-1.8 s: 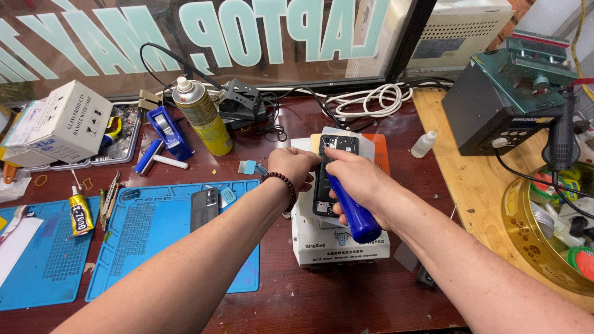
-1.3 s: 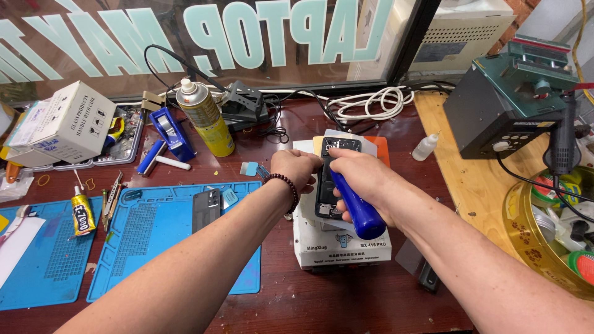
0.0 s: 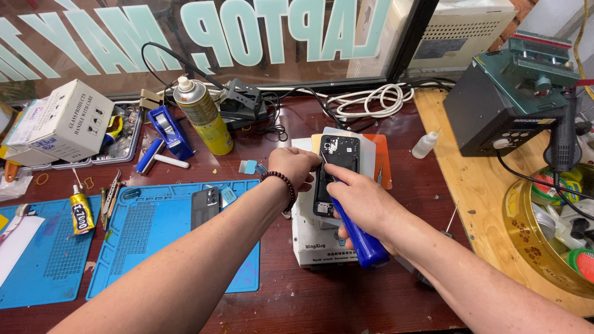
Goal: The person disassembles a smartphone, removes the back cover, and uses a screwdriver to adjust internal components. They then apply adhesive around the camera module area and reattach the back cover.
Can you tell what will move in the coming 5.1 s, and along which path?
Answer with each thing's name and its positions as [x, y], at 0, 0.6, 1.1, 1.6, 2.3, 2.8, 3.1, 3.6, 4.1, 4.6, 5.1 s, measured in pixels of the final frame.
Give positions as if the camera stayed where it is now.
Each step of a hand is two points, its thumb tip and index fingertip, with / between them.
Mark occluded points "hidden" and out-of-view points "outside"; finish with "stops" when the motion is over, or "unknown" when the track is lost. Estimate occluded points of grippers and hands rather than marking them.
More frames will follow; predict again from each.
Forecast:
blue electric rotary tool: [357, 234] [360, 226] [354, 212] [356, 218] [352, 213] [360, 225] [361, 220] [357, 218] [356, 218] [368, 235] [373, 230]
right hand: [328, 187]/[323, 166] [330, 181]/[328, 160] [329, 169]/[325, 148] [329, 174]/[326, 154] [327, 170]/[325, 149] [332, 178]/[328, 157] [331, 174]/[327, 155] [330, 172]/[327, 153] [329, 172]/[325, 153] [333, 189]/[329, 168] [338, 186]/[330, 165]

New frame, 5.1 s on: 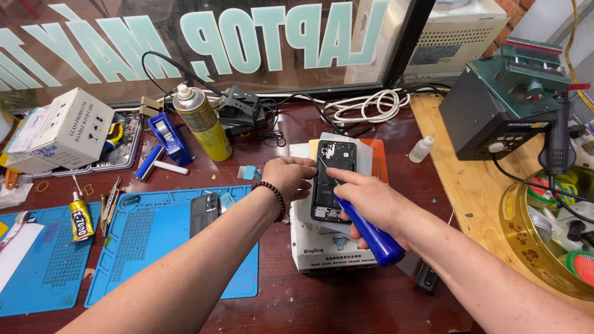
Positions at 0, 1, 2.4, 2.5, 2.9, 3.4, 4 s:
blue electric rotary tool: [371, 234] [369, 243] [333, 242] [328, 240] [325, 250] [353, 244] [362, 232]
left hand: [315, 171]/[314, 166] [315, 163]/[313, 166] [276, 166]/[285, 158] [275, 162]/[281, 156] [276, 159]/[279, 154] [254, 158]/[260, 155] [311, 156]/[308, 157]
right hand: [335, 190]/[328, 170] [332, 199]/[324, 177] [295, 199]/[292, 176] [290, 198]/[288, 178] [289, 200]/[282, 189] [319, 195]/[324, 177] [328, 189]/[327, 170]

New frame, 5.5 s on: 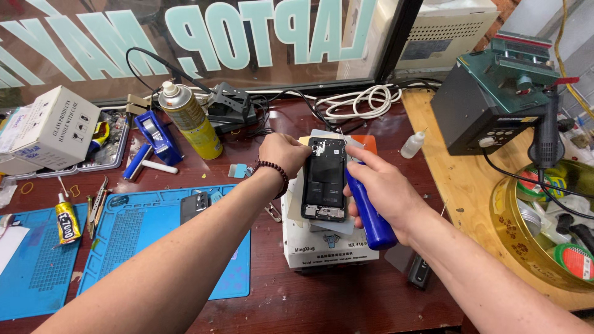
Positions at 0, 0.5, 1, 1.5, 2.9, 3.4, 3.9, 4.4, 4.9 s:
blue electric rotary tool: [368, 210] [380, 218] [391, 219] [391, 221] [390, 234] [382, 255] [378, 255] stops
left hand: [308, 150]/[303, 153] [306, 149]/[299, 151] [271, 144]/[266, 135] [284, 163]/[264, 145] [302, 173]/[301, 174] [302, 179]/[299, 178] [307, 173]/[303, 174] stops
right hand: [347, 162]/[344, 148] [357, 171]/[356, 156] [363, 171]/[360, 160] [365, 176]/[367, 163] [362, 184]/[360, 169] [339, 209]/[334, 187] [333, 210]/[324, 187] stops

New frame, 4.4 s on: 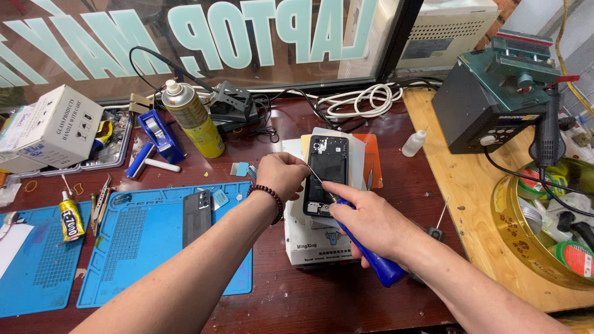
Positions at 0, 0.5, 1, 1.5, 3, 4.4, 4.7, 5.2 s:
blue electric rotary tool: [375, 254] [375, 251] [376, 250] [377, 249] [403, 236] [384, 274] [365, 256] [310, 231]
left hand: [309, 170]/[305, 171] [309, 167]/[304, 171] [308, 167]/[304, 171] [307, 167]/[304, 171] [298, 143]/[308, 147] [217, 157]/[219, 157] [262, 155]/[272, 159] [226, 147]/[230, 149]
right hand: [330, 207]/[322, 184] [332, 205]/[323, 183] [331, 206]/[321, 182] [332, 202]/[322, 180] [351, 188]/[333, 163] [312, 199]/[305, 175] [310, 191]/[305, 171] [287, 196]/[284, 174]

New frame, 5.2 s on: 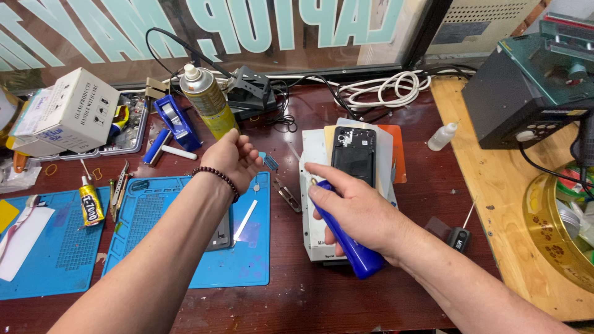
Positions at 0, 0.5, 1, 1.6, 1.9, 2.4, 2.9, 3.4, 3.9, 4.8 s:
blue electric rotary tool: [349, 238] [244, 201] [205, 214] [152, 232] stops
black phone back cover: [221, 232] [221, 232] [221, 232] [209, 215] [230, 201] [295, 158] [301, 157] [302, 159] [345, 160] [355, 174]
left hand: [242, 134]/[246, 137] [261, 175]/[265, 176] [195, 213]/[172, 205] [229, 202]/[220, 205] [244, 162]/[237, 166] [305, 129]/[299, 116] [308, 130]/[304, 122] [309, 135]/[304, 125] [338, 145]/[346, 153] [341, 163]/[333, 163]
right hand: [307, 190]/[303, 166] [260, 195]/[263, 153] [266, 180]/[263, 166] [287, 171]/[283, 163] [278, 146]/[285, 131] [342, 109]/[331, 98] [340, 126]/[334, 117] [336, 132]/[334, 124] [382, 131]/[369, 129] [359, 139]/[363, 132]

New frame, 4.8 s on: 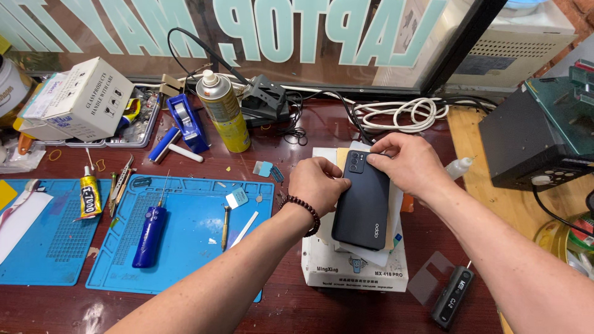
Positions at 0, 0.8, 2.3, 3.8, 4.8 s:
black phone back cover: [363, 199] [360, 201] [360, 199] [281, 177] [248, 176]
left hand: [348, 182]/[340, 181] [343, 171]/[338, 175] [336, 183]/[339, 180] [276, 177]/[282, 168] [275, 168]/[269, 152]
right hand: [370, 160]/[373, 153] [365, 166]/[376, 156] [369, 168]/[378, 148] [312, 170]/[314, 160] [265, 159]/[258, 159]

